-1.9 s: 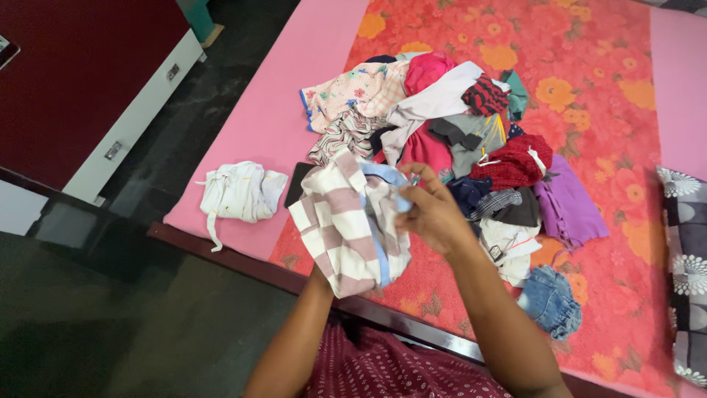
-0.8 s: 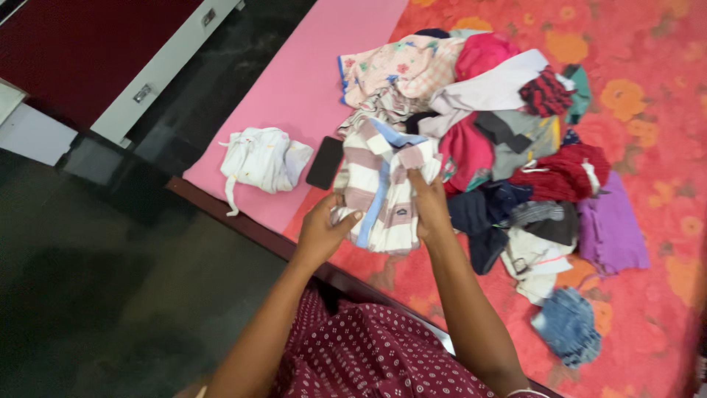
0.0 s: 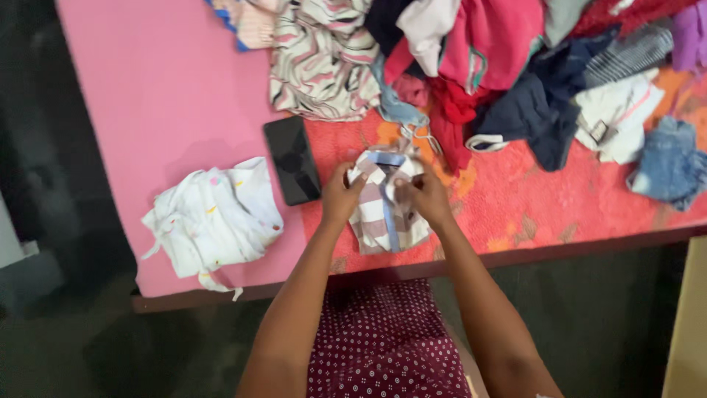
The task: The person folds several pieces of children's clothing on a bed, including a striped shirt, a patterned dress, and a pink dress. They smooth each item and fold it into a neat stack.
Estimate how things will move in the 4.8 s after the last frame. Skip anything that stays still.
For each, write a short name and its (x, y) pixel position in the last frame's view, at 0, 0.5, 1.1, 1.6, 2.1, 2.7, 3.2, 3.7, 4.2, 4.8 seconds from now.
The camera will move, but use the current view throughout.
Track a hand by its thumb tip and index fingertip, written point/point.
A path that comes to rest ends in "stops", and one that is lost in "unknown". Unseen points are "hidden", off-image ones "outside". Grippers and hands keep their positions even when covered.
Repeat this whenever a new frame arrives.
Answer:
mauve and white striped shirt with blue collar: (388, 203) (401, 198) (390, 199) (396, 203) (397, 206) (393, 212) (390, 211) (387, 208) (397, 230) (407, 230)
left hand: (368, 178)/(357, 165) (390, 242)/(375, 229) (364, 221)/(347, 213) (380, 179)/(383, 175) (391, 245)/(371, 234) (381, 241)/(351, 225) (415, 264)/(406, 235) (410, 262)/(401, 229) (414, 261)/(406, 257) (388, 263)/(387, 260)
right hand: (399, 186)/(411, 163) (412, 159)/(420, 149) (445, 191)/(441, 189) (431, 226)/(434, 226) (435, 234)/(434, 236) (419, 215)/(430, 209) (395, 223)/(384, 200) (385, 215)/(385, 180) (433, 256)/(435, 245) (446, 254)/(448, 237)

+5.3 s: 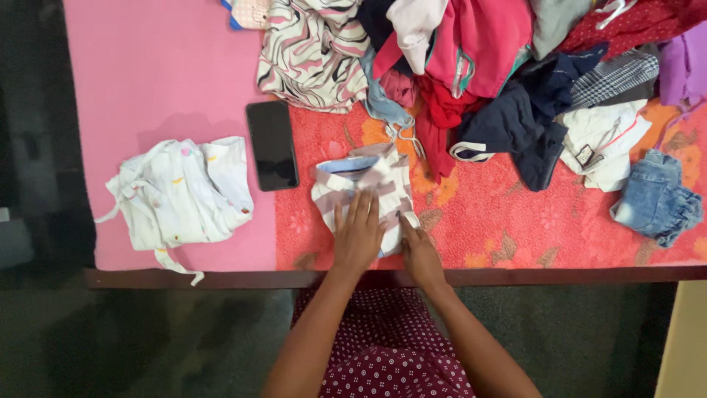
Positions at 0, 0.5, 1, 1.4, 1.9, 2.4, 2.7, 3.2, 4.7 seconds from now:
mauve and white striped shirt with blue collar: (362, 199) (328, 201) (122, 27) (169, 45) (181, 54) stops
dress with pink top and swirl-patterned skirt: (313, 60) (313, 60) (313, 60) (313, 60) (357, 80) (430, 167) (419, 186) (410, 205) outside
left hand: (385, 226)/(373, 194) (342, 208)/(342, 199) (154, 55)/(78, 18) (219, 105)/(190, 76) (336, 139)/(324, 101) (418, 129)/(404, 93) (417, 238)/(414, 207) (395, 178)/(390, 165) unknown
right hand: (406, 243)/(404, 218) (352, 201)/(373, 181) (187, 51)/(225, 19) (247, 88)/(246, 51) (363, 172)/(365, 152) (471, 230)/(458, 215) (423, 144)/(423, 141) (415, 198)/(413, 187) unknown

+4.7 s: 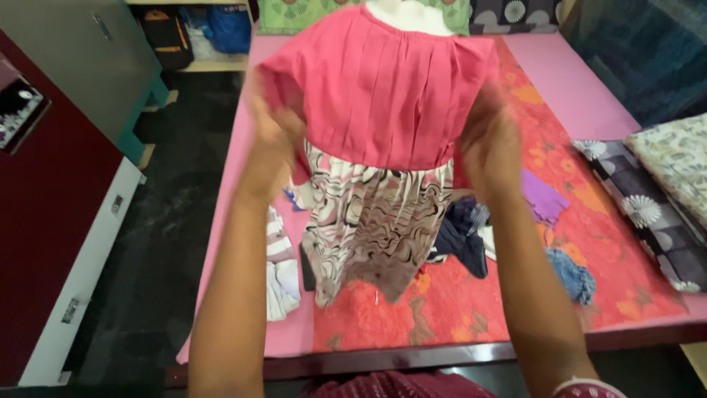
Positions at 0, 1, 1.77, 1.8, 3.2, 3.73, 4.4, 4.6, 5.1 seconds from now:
dress with pink top and swirl-patterned skirt: (378, 160) (334, 230) (370, 245) (370, 249) (343, 228) (358, 219) (356, 273) (350, 277) (267, 235)
left hand: (312, 134)/(268, 79) (338, 185)/(331, 164) (309, 193)/(327, 185) (320, 193)/(337, 186) (338, 213)/(347, 156) (326, 246)/(334, 216) (349, 252)/(356, 234) (341, 251)/(344, 241) (214, 243)/(242, 235)
right hand: (504, 114)/(481, 98) (372, 219)/(365, 194) (424, 230)/(392, 227) (421, 227)/(386, 230) (364, 238)/(360, 197) (380, 174)/(374, 163) (374, 264)/(363, 225) (358, 256)/(354, 237) (290, 238)/(268, 230)

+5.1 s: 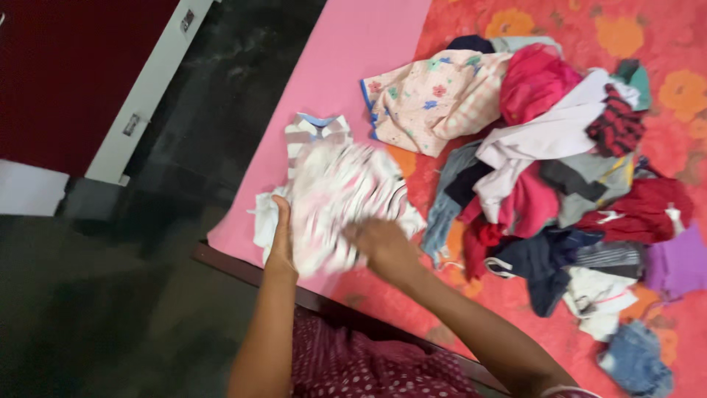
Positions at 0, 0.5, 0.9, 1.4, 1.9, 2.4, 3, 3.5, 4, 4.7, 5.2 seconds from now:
dress with pink top and swirl-patterned skirt: (345, 208) (351, 132) (355, 146) (350, 126) stops
pale pink floral dress with blue trim: (436, 99) (436, 99) (436, 99) (434, 106) (387, 229) (444, 347) outside outside outside outside outside
left hand: (286, 208)/(319, 201) (334, 122)/(336, 108) (357, 156)/(358, 134) (357, 146)/(349, 119) (407, 194)/(417, 171) (397, 380)/(426, 377) (426, 305)/(426, 297) (480, 366)/(521, 326) (465, 282)/(468, 248) outside/(672, 392) outside/(569, 374)
right hand: (371, 246)/(350, 228) (349, 175)/(336, 157) (355, 194)/(347, 175) (422, 174)/(421, 169) (439, 293)/(425, 279) (486, 293)/(464, 275) (423, 344)/(421, 306) outside/(550, 306) (563, 342)/(581, 300) (555, 328)/(549, 285) (509, 278)/(477, 271)

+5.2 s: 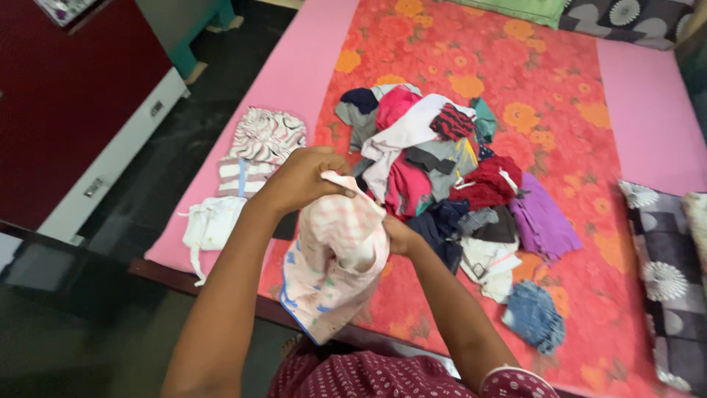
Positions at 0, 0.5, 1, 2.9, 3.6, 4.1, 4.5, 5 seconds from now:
pale pink floral dress with blue trim: (335, 256) (314, 219) (310, 227) (401, 135) (296, 234) (297, 255) (299, 245) (304, 240)
left hand: (349, 197)/(343, 178) (285, 149)/(268, 140) (274, 134)/(257, 125) (304, 11)/(330, 11) (216, 254)/(203, 251) (201, 271)/(197, 257) (192, 263)/(197, 262) (243, 259)/(243, 240)
right hand: (373, 207)/(354, 213) (394, 159)/(405, 121) (409, 222)/(417, 211) (447, 146)/(463, 130) (236, 266)/(231, 257) (318, 316)/(298, 313) (391, 291)/(409, 295) (337, 282)/(347, 263)

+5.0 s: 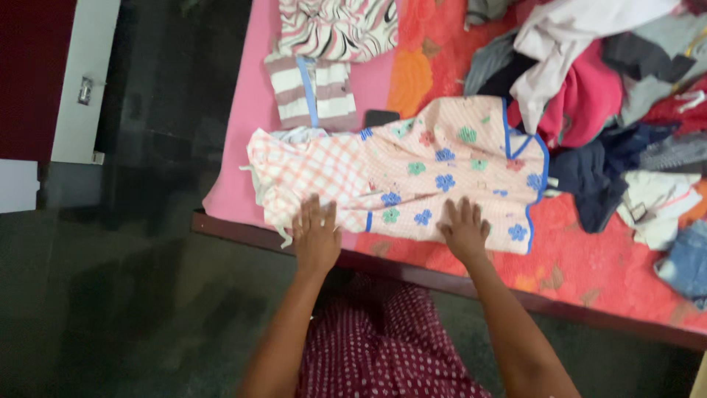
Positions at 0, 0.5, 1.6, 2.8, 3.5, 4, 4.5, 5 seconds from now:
pale pink floral dress with blue trim: (403, 182) (390, 166) (393, 186) (487, 194) (459, 192) (458, 196) (455, 197) (438, 104)
left hand: (335, 227)/(329, 200) (287, 154)/(284, 134) (256, 201)/(246, 204) (448, 265)/(447, 237) (411, 204)/(400, 196) (488, 234)/(489, 209) (429, 187)/(414, 177) (387, 87)/(372, 48)
right hand: (443, 224)/(455, 200) (450, 136)/(451, 123) (471, 205)/(472, 184) (482, 199)/(479, 187) (521, 222)/(548, 207) (499, 209)/(485, 202) (469, 196)/(464, 189) (454, 89)/(424, 77)

